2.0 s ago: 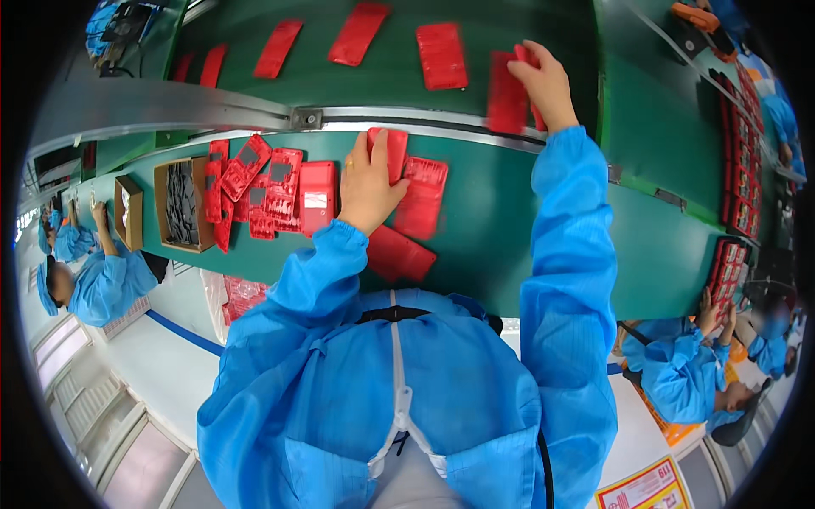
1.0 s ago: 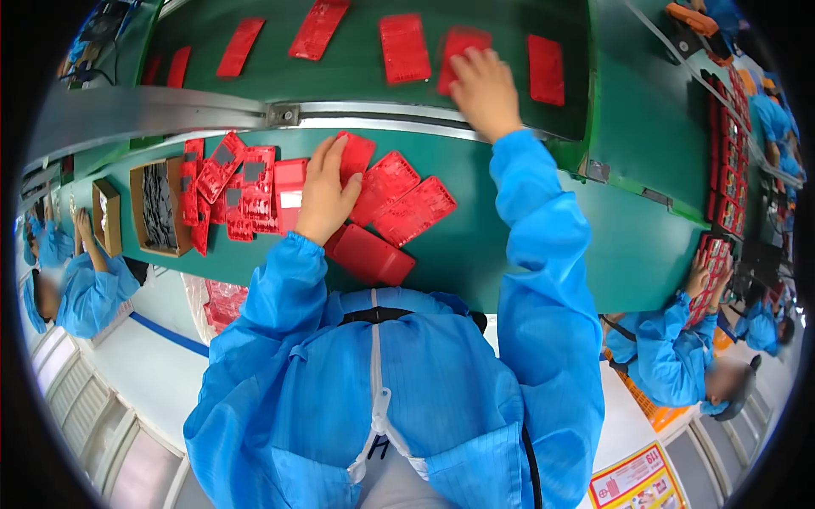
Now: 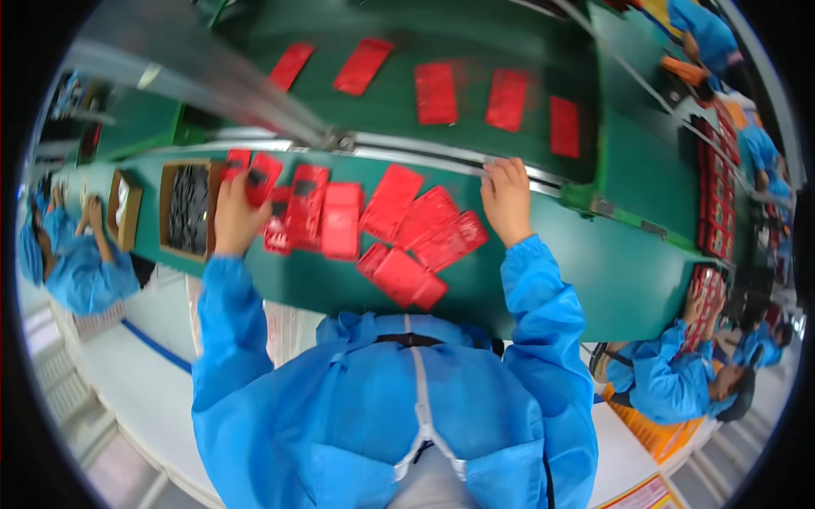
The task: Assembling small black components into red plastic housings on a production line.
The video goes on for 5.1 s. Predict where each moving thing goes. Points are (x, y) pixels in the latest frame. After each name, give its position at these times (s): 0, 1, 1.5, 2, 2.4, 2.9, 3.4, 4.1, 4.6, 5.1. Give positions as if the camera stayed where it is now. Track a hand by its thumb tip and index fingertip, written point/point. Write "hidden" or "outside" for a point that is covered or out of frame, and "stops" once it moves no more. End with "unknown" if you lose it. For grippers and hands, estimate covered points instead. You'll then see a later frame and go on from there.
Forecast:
red plastic housing: (507, 99) (507, 99) (507, 99) (498, 89) (466, 85) stops
red plastic housing: (436, 93) (436, 93) (400, 58) (358, 60) stops
red housing with black patch: (260, 179) (459, 81) (450, 80) (447, 74) (416, 71) stops
red housing with black patch: (307, 201) (307, 201) (307, 201) (307, 201) (307, 201) (307, 201) (307, 201) (349, 184) (501, 79) (494, 81)
red plastic housing: (410, 280) (410, 280) (410, 280) (410, 280) (410, 280) (411, 282) (417, 263) (406, 267) (449, 272) (546, 120)
left hand: (267, 203)/(251, 173) (472, 116)/(472, 84) (403, 95)/(405, 71) (455, 105)/(465, 80) (339, 225)/(331, 205) (243, 211)/(237, 194) (250, 196)/(241, 177) (346, 218)/(339, 174) (522, 100)/(502, 66) (487, 132)/(505, 106)
right hand: (487, 178)/(488, 162) (537, 117)/(547, 100) (551, 133)/(551, 127) (498, 125)/(493, 113) (444, 251)/(443, 216) (414, 278)/(410, 260) (402, 290)/(417, 269) (402, 300)/(407, 272) (451, 302)/(457, 275) (571, 142)/(591, 130)

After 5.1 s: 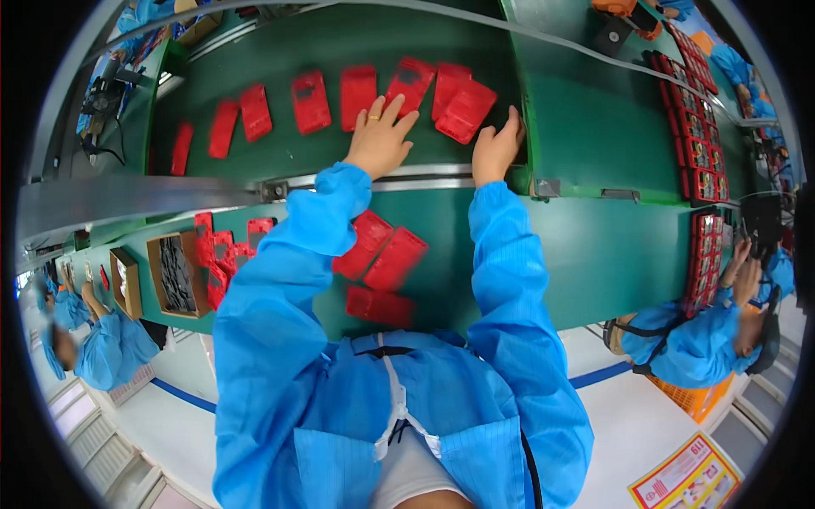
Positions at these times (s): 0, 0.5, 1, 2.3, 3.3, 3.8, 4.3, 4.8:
red housing with black patch: (407, 87) (398, 85) (371, 85) stops
red plastic housing: (465, 111) (449, 93) (444, 93) (530, 265) (444, 277) (434, 276) stops
red plastic housing: (295, 268) (295, 268) (295, 268) (295, 268) (295, 268) (286, 275) (307, 279) (394, 209)
left hand: (407, 143)/(416, 112) (420, 133)/(432, 99) (380, 199)/(376, 167) (283, 267)/(275, 250) (379, 292)/(367, 278) (261, 284)/(239, 269) (231, 327)/(225, 318) (294, 324)/(297, 317)
right hand: (497, 126)/(516, 106) (492, 120)/(493, 105) (437, 121)/(441, 115) (540, 277)/(531, 260) (439, 314)/(429, 292) (307, 298)/(292, 276) (310, 302)/(307, 284) (394, 222)/(389, 206)

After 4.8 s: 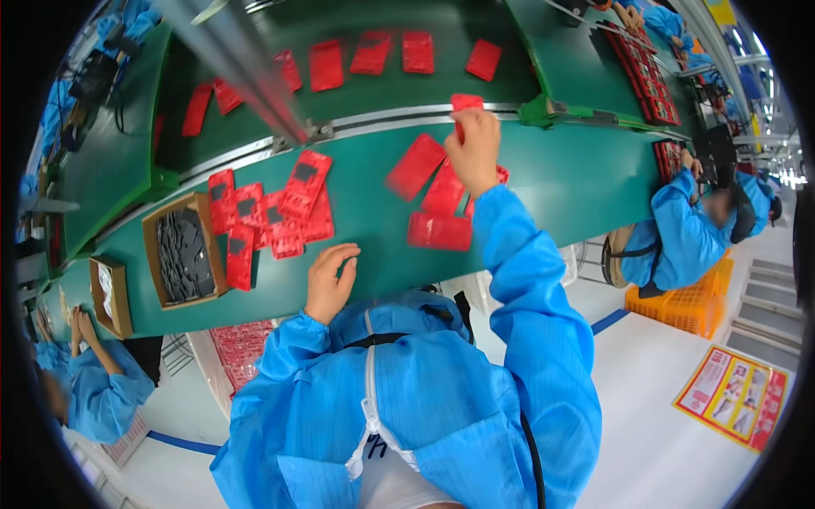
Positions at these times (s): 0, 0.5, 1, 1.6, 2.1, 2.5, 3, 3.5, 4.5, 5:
red plastic housing: (467, 113) (474, 56) (490, 68) (508, 66) (458, 216) hidden hidden hidden hidden hidden
stack of bagged red housings: hidden hidden hidden hidden hidden hidden hidden (251, 408) (259, 412) (244, 427)
left hand: (353, 261)/(356, 252) (386, 259)/(385, 251) (402, 264)/(398, 256) (332, 313)/(313, 282) (320, 390)/(314, 381) (318, 424)/(314, 421) (269, 409)/(266, 423) (256, 401)/(250, 417) (257, 406)/(251, 417) (244, 435)/(243, 427)
right hand: (456, 135)/(454, 119) (497, 63)/(496, 60) (499, 53)/(503, 46) (491, 73)/(492, 64) (362, 351)/(358, 345) (335, 387)/(334, 380) (266, 381)/(261, 379) (242, 397)/(234, 402) (262, 401)/(261, 397) (258, 408)/(255, 401)

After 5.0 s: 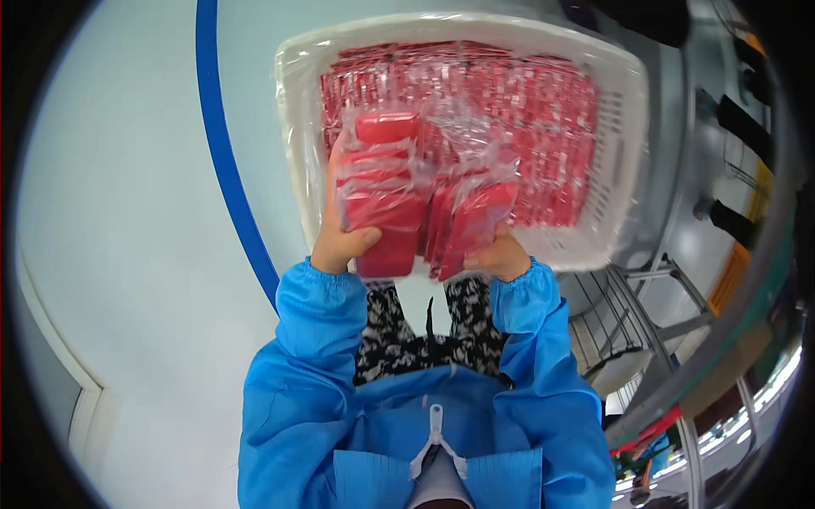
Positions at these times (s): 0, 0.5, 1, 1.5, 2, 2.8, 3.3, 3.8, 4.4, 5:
stack of bagged red housings: (382, 193) (541, 476) (608, 459) (623, 444) (626, 436) (631, 454) (632, 452) (629, 441) hidden hidden
stack of bagged red housings: (469, 210) (592, 507) (604, 507) (605, 494) (613, 487) (621, 489) stops
clear plastic bags: hidden hidden hidden hidden hidden (627, 480) (617, 474) (619, 456) (623, 479) (620, 479)
left hand: (379, 233)/(349, 139) (538, 497)/(572, 439) (614, 466)/(617, 447) (628, 450)/(637, 434) (647, 431)/(652, 428) (658, 446)/(655, 444) (662, 443)/(659, 442) (668, 430)/(665, 430) (680, 452)/(678, 451) (654, 438)/(658, 423)
right hand: (464, 267)/(449, 208) (562, 484)/(580, 445) (598, 474)/(609, 461) (607, 468)/(620, 456) (632, 451)/(637, 444) (628, 486)/(631, 484) (620, 474)/(622, 472) (635, 450)/(637, 444) (637, 473)/(646, 466) (632, 472)/(634, 471)

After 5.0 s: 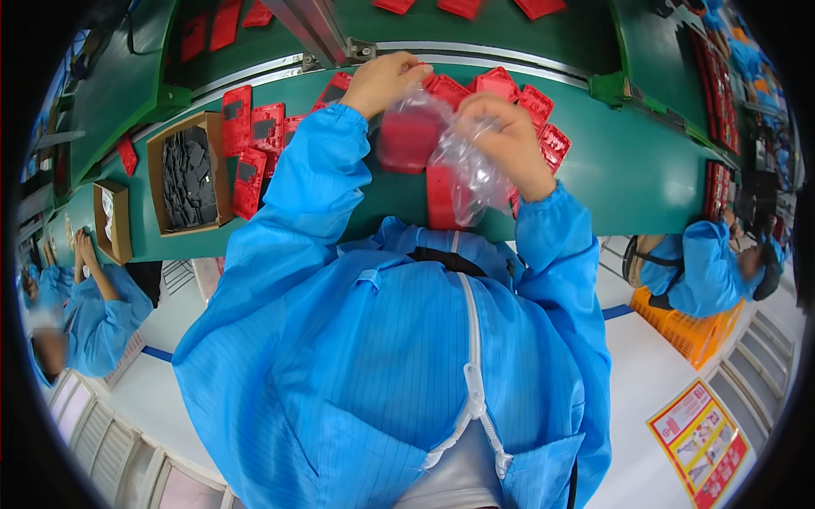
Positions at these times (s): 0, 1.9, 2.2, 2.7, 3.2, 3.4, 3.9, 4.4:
red housing with black patch: (333, 108) (333, 108) (333, 108) (333, 108) (333, 108) (333, 108) (367, 126) (534, 9)
red plastic housing: hidden (447, 186) (445, 190) (409, 152) (410, 166) (396, 177) (414, 178) (373, 184)
left hand: (427, 70)/(413, 64) (451, 217)/(425, 193) (426, 199)/(398, 174) (415, 182)/(389, 135) (413, 166)/(405, 141) (387, 170)/(383, 157) (401, 175)/(393, 161) (353, 181)/(352, 169)
right hand: (460, 134)/(459, 126) (590, 240)/(599, 241) (558, 240)/(563, 225) (471, 198)/(477, 172) (432, 160)/(435, 120) (389, 144)/(365, 116) (383, 107)/(350, 103) (551, 18)/(546, 4)

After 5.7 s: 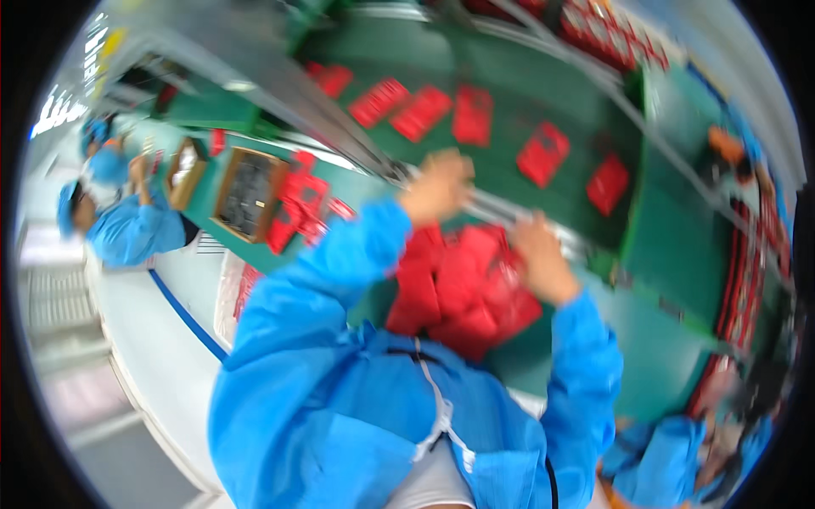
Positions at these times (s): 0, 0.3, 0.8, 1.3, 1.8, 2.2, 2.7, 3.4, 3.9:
red plastic housing: hidden hidden (545, 259) (453, 274) (461, 337) stops
red plastic housing: hidden hidden hidden hidden (513, 320) (513, 320) (555, 307) (601, 191) (601, 191)
left hand: (468, 194)/(470, 170) (481, 249)/(472, 215) (477, 253)/(472, 217) (441, 242)/(455, 240) (428, 271)/(438, 268) (464, 270)/(457, 235) (471, 284)/(472, 252) (429, 248)/(425, 208) (433, 253)/(431, 230)
right hand: (523, 265)/(512, 233) (524, 296)/(509, 257) (559, 268)/(566, 260) (448, 306)/(464, 268) (630, 276)/(647, 273) (573, 325)/(578, 308) (565, 328)/(576, 296) (526, 250)/(522, 216) (487, 255)/(487, 237)

